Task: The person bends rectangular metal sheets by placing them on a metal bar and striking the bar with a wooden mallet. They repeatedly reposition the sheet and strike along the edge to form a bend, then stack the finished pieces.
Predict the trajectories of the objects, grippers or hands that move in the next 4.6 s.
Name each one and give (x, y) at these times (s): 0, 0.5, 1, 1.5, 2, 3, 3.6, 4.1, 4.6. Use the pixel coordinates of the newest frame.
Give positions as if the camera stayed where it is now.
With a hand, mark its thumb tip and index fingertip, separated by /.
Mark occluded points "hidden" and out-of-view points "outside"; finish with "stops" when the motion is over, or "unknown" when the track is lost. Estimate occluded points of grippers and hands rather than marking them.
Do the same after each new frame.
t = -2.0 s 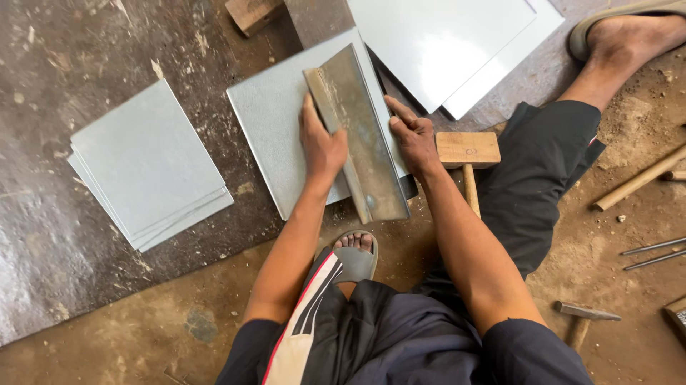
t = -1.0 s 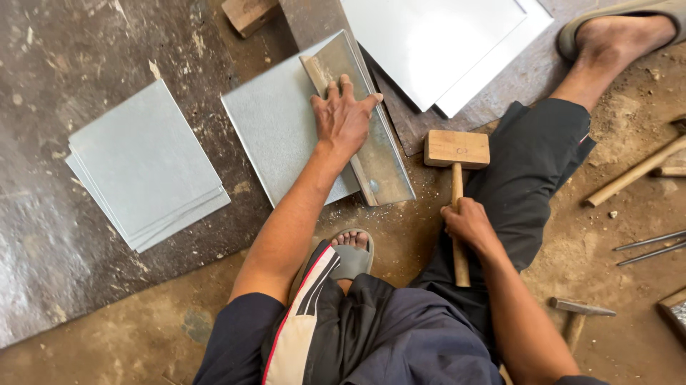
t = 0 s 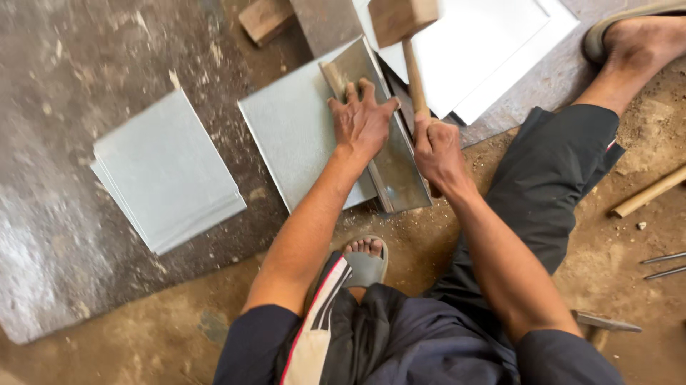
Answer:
square galvanized metal sheet: (319, 126) (319, 132) (317, 129) (317, 127) (318, 131) (312, 144) (313, 137) (311, 136) (319, 136)
steel angle bar: (376, 126) (376, 132) (376, 129) (377, 129) (375, 130) (384, 151) (380, 137) (374, 134) (371, 129)
wooden mallet: (404, 24) (382, 34) (441, 54) (409, 43) (428, 65) (484, 148) (436, 109) (424, 87) (447, 79)
left hand: (378, 120)/(394, 102) (396, 131)/(407, 103) (388, 123)/(399, 117) (391, 128)/(396, 127) (356, 116)/(316, 82) (354, 118)/(336, 100) (364, 115)/(315, 77) (363, 114)/(313, 76) (357, 104)/(304, 84)
right hand: (419, 107)/(421, 139) (415, 114)/(419, 139) (438, 149)/(434, 169) (425, 132)/(434, 159) (444, 150)/(439, 181) (472, 234)/(462, 260) (446, 196)/(452, 217) (440, 172)/(449, 197) (452, 170)/(443, 205)

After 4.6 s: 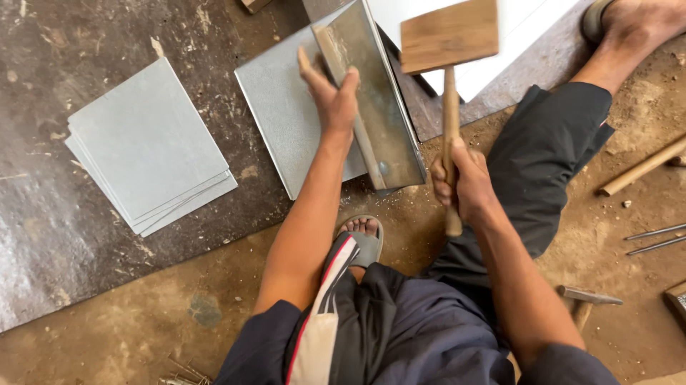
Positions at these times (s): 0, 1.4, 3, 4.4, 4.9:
steel angle bar: (370, 98) hidden (383, 86) hidden (380, 92)
wooden mallet: (449, 45) (434, 51) (441, 47) (446, 125) (441, 112)
right hand: (453, 139)/(442, 175) (412, 143)/(432, 157) (413, 142)/(432, 154) (459, 206)/(459, 228) (458, 190)/(461, 214)

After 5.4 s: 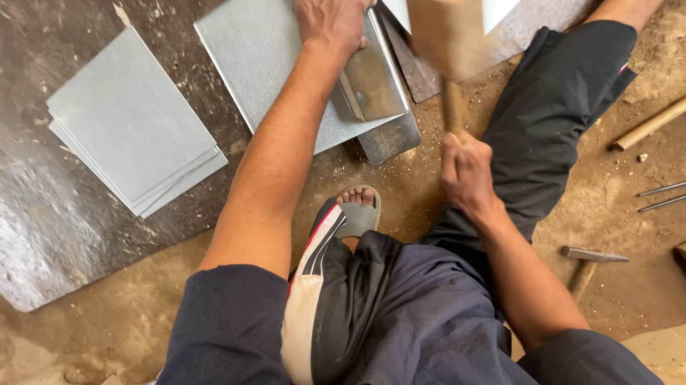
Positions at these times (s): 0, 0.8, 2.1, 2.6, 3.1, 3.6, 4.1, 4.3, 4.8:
square galvanized metal sheet: (295, 66) (285, 59) (259, 94) (225, 67) (158, 84) (313, 76) (314, 68) stops
steel angle bar: (359, 48) (296, 23) (224, 208) (224, 208) (224, 208) (224, 208) (246, 208) (236, 214) (345, 83)
wooden mallet: (447, 41) (386, 86) (483, 91) stops
left hand: (358, 33)/(362, 2) (292, 54)/(272, 20) (285, 168)/(286, 168) (262, 127)/(250, 113) (205, 168)/(199, 156) (264, 127)/(244, 115) (241, 211)/(220, 215) (226, 219)/(221, 224) (320, 91)/(302, 61)
right hand: (449, 128)/(448, 150) (427, 160)/(433, 198) (308, 100)/(314, 97) (388, 127)/(388, 129) (460, 72)/(459, 59) (404, 76)/(399, 53) (406, 71)/(395, 50) (406, 67)/(396, 51) (404, 69)/(396, 59)

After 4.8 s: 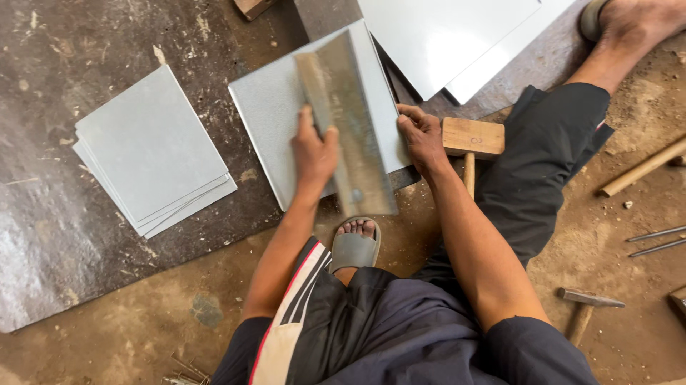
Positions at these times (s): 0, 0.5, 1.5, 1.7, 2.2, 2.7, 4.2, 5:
square galvanized metal sheet: (316, 112) (312, 112) (313, 114) (315, 115) (308, 111) (308, 111) (308, 110) (305, 120)
steel angle bar: (346, 126) (371, 106) (375, 111) (373, 110) (370, 105) (370, 106) (372, 107) (377, 128)
wooden mallet: (473, 141) (473, 141) (473, 142) (483, 112) (402, 17) (386, 10) (398, 31) (449, 120)
left hand: (324, 132)/(309, 106) (358, 113)/(318, 69) (377, 85)/(392, 62) (382, 85)/(395, 69) (380, 84)/(386, 77) (382, 82)/(386, 77) (347, 79)/(308, 43) (345, 89)/(325, 66)
right hand: (399, 117)/(392, 109) (401, 114)/(397, 114) (455, 198)/(465, 198) (456, 178)/(461, 177) (423, 99)/(418, 133) (411, 86)/(415, 118) (418, 105)/(424, 142) (449, 201)/(443, 229)

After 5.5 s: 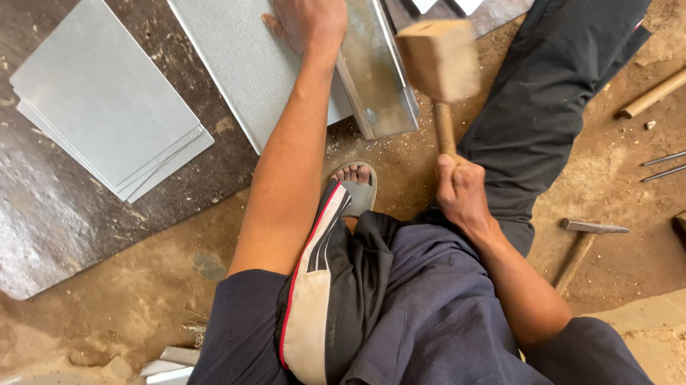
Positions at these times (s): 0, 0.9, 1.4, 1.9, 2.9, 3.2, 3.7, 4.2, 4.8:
square galvanized metal sheet: (274, 41) (275, 34) (278, 28) (262, 25) outside (243, 15) (243, 15) (259, 26) (287, 27)
steel angle bar: (362, 41) (360, 28) (353, 20) (319, 26) (236, 62) (281, 47) (295, 43) (353, 35) (359, 40)
wooden mallet: (438, 66) outside outside (371, 52) (474, 55) stops
right hand: (445, 154)/(444, 177) (433, 83)/(435, 115) (438, 43)/(436, 88) (416, 131)/(418, 168) (381, 59)/(383, 80) (398, 60)/(405, 67) (377, 48)/(383, 55) (383, 52)/(382, 54) (384, 77)/(414, 84)

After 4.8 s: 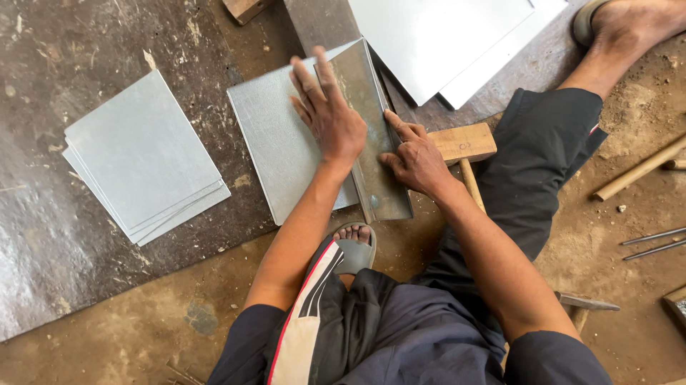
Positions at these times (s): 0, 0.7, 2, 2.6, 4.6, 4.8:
square galvanized metal sheet: (311, 130) (302, 125) (308, 109) (307, 114) hidden (292, 108)
steel angle bar: (364, 130) (362, 118) (365, 114) (363, 110) hidden (364, 111)
wooden mallet: (462, 149) (460, 82) (365, 12) (400, 39) (443, 113) (439, 115)
left hand: (344, 103)/(332, 57) (374, 94)/(384, 89) (380, 104)/(389, 91) (381, 114)/(387, 106) unknown
right hand: (384, 160)/(409, 167) (453, 153)/(459, 155) (402, 98)/(411, 128) (421, 130)/(423, 158) (444, 203)/(439, 228) (437, 203)/(439, 225)

